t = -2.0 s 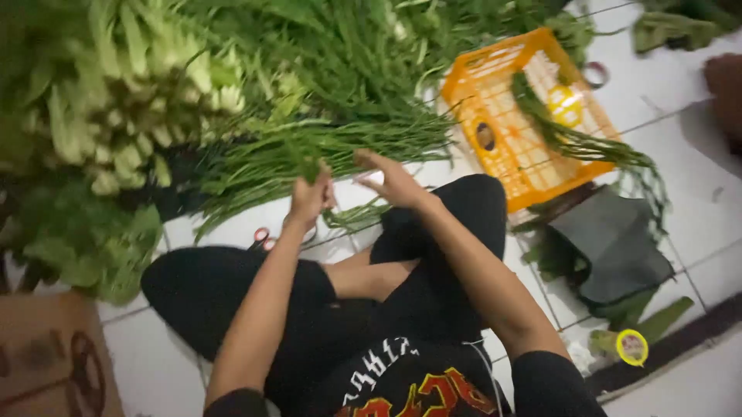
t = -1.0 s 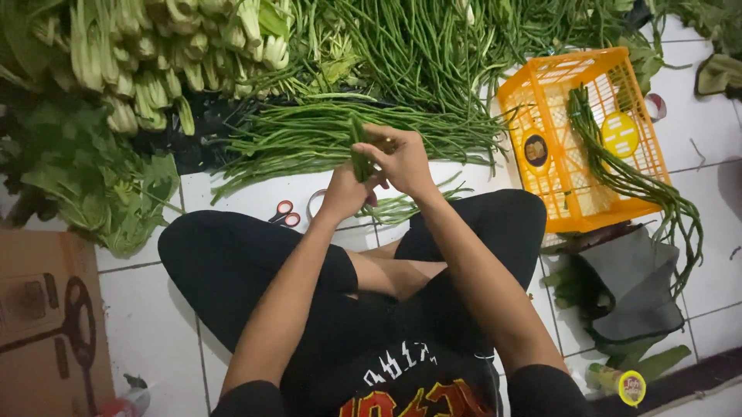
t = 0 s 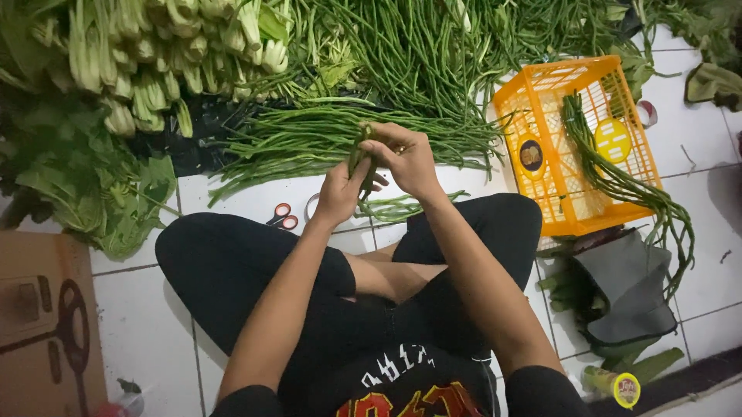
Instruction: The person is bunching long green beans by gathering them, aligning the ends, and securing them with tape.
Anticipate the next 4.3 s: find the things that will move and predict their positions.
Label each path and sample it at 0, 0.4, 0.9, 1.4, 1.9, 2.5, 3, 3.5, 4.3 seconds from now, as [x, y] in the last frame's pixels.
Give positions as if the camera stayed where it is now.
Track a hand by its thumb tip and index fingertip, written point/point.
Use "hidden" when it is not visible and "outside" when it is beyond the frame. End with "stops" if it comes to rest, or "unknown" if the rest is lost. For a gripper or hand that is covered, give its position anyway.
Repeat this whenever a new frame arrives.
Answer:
small bunch of long green beans: [365, 191] [363, 189] [362, 190] [357, 192] [361, 197] [376, 173] [387, 194] [359, 196] [362, 200]
left hand: [367, 159]/[378, 170] [368, 155]/[381, 168] [366, 159]/[376, 175] [347, 151]/[361, 152] [371, 163]/[373, 172] [268, 134]/[284, 139] [327, 149]/[335, 171] [341, 149]/[350, 174] [367, 159]/[361, 184]
right hand: [361, 147]/[361, 126] [360, 141]/[365, 127] [360, 146]/[367, 136] [363, 153]/[374, 124] [344, 148]/[366, 130] [436, 194]/[450, 183] [405, 208]/[404, 166] [345, 208]/[359, 216] [349, 169]/[348, 145]

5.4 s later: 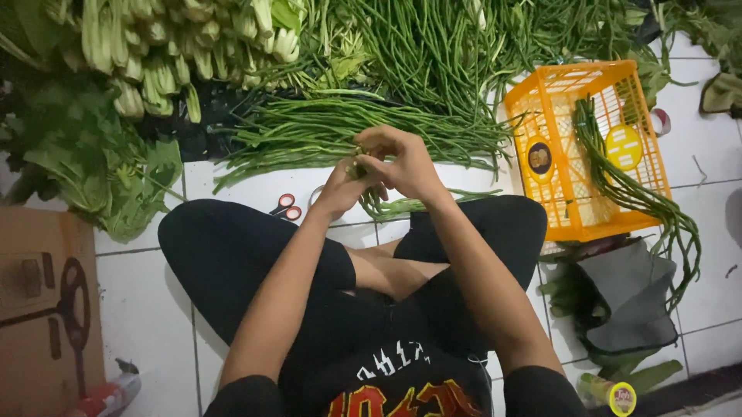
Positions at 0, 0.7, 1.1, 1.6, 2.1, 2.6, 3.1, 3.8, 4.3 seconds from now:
small bunch of long green beans: [373, 203] [372, 207] [368, 205] [367, 206] [368, 207] [374, 212] [372, 209] [366, 187] [406, 176]
left hand: [383, 174]/[383, 174] [366, 171]/[375, 180] [366, 167]/[371, 177] [371, 169]/[377, 175] [374, 168]/[382, 172] [378, 178]/[385, 170] [387, 170]/[392, 166] [275, 129]/[295, 145] [317, 132]/[331, 159]
right hand: [358, 164]/[357, 140] [338, 171]/[338, 164] [338, 165]/[344, 154] [342, 163]/[352, 156] [341, 156]/[343, 154] [351, 175]/[344, 125] [353, 167]/[357, 133] [401, 211]/[398, 207] [459, 188]/[466, 187]

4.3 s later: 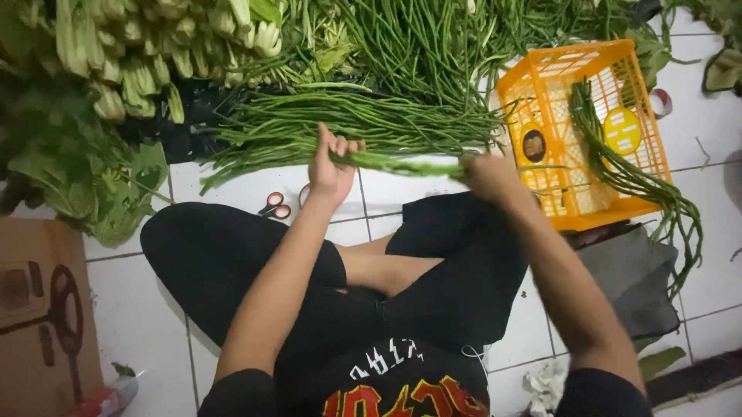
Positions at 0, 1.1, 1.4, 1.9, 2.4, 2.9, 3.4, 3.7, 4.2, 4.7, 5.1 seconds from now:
small bunch of long green beans: [406, 168] [387, 178] [403, 174] [445, 176] [450, 172] [419, 182] [431, 181] [438, 180] [439, 188] [449, 181] [449, 181]
roll of green tape: [311, 198] [311, 198] [311, 198] [311, 198] [311, 198] [311, 198] [311, 198] [311, 198] [323, 192] [333, 170] [381, 176]
left hand: [312, 126]/[328, 153] [306, 139]/[316, 160] [288, 135]/[301, 160] [340, 133]/[351, 154] [350, 145]/[360, 167] [331, 149]/[341, 167] [332, 150]/[313, 151] [324, 151]/[305, 136] [336, 199]/[311, 169] [345, 173]/[318, 145] [381, 203]/[372, 154]
right hand: [461, 179]/[468, 176] [362, 199]/[367, 170] [434, 188]/[438, 183] [475, 190]/[482, 186] [521, 176]/[530, 168] [463, 191]/[466, 174] [377, 199]/[375, 162] [378, 196]/[377, 163] [378, 187]/[374, 153] [346, 199]/[342, 179] [375, 197]/[378, 152]

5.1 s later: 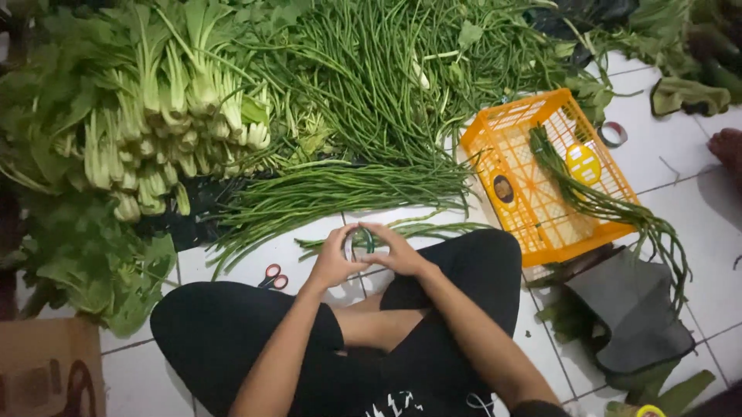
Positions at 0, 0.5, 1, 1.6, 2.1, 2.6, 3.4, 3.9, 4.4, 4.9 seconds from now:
roll of green tape: [362, 242] [372, 235] [370, 242] [368, 235] [374, 236] [373, 233] [370, 254] [368, 248] [377, 253] [368, 259]
left hand: [370, 266]/[357, 224] [368, 267]/[356, 226] [368, 267]/[355, 233] [374, 258]/[353, 232] [364, 238]/[402, 218] outside/[528, 379] [370, 283]/[357, 246] [363, 277]/[353, 241] [362, 276]/[359, 245] [359, 264]/[361, 253]
right hand: [362, 261]/[360, 223] [377, 241]/[371, 222] [380, 238]/[370, 230] [369, 250]/[369, 230] [387, 245]/[378, 230] [387, 244]/[381, 238] [377, 262]/[369, 252] [378, 264]/[367, 246] [375, 283]/[363, 244] [373, 259]/[373, 252]

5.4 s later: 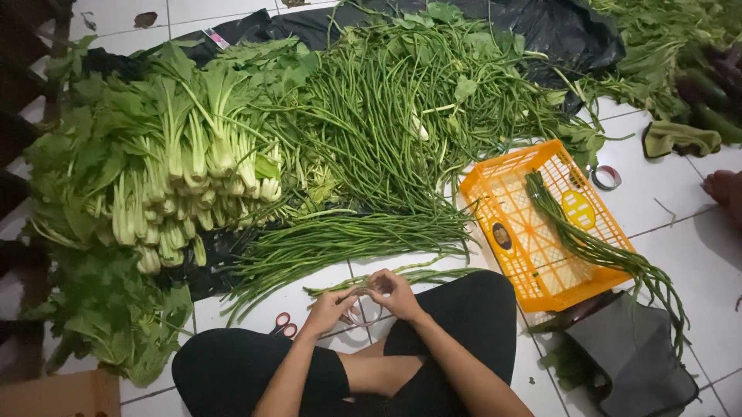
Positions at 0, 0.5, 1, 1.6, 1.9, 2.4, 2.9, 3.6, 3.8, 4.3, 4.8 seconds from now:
left hand: [353, 299]/[355, 287] [349, 294]/[353, 287] [348, 292]/[354, 295] [353, 295]/[352, 284] [353, 293]/[352, 284] [352, 295]/[351, 283] [365, 315]/[358, 280] [366, 311]/[354, 282] [366, 311]/[352, 281] [364, 310]/[351, 280] [345, 290]/[342, 304]
right hand: [367, 294]/[370, 283] [368, 290]/[363, 279] [365, 286]/[364, 280] [366, 284]/[374, 283] [366, 283]/[379, 281] [367, 283]/[370, 276] [363, 292]/[366, 285] [355, 295]/[357, 281] [356, 296]/[359, 283] [355, 292]/[358, 283] [356, 291]/[352, 282]

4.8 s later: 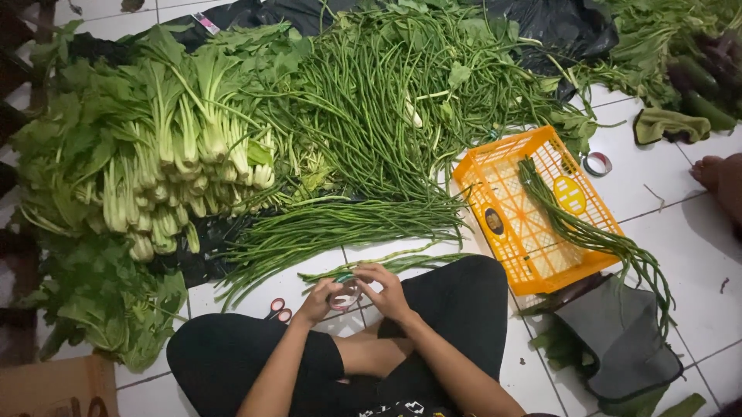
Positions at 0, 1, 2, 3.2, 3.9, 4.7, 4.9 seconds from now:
roll of green tape: [343, 293] [352, 264] [359, 261] [365, 271] [357, 276] [365, 281] [367, 282]
left hand: [344, 282]/[341, 295] [362, 285]/[361, 258] [376, 284]/[358, 236] [371, 293]/[349, 257] [365, 293]/[350, 266] [354, 292]/[349, 276] [354, 292]/[349, 277]
right hand: [355, 282]/[351, 273] [364, 259]/[363, 251] [359, 280]/[354, 232] [369, 290]/[372, 260] [363, 290]/[367, 264] [375, 285]/[372, 269] [379, 285]/[371, 273]

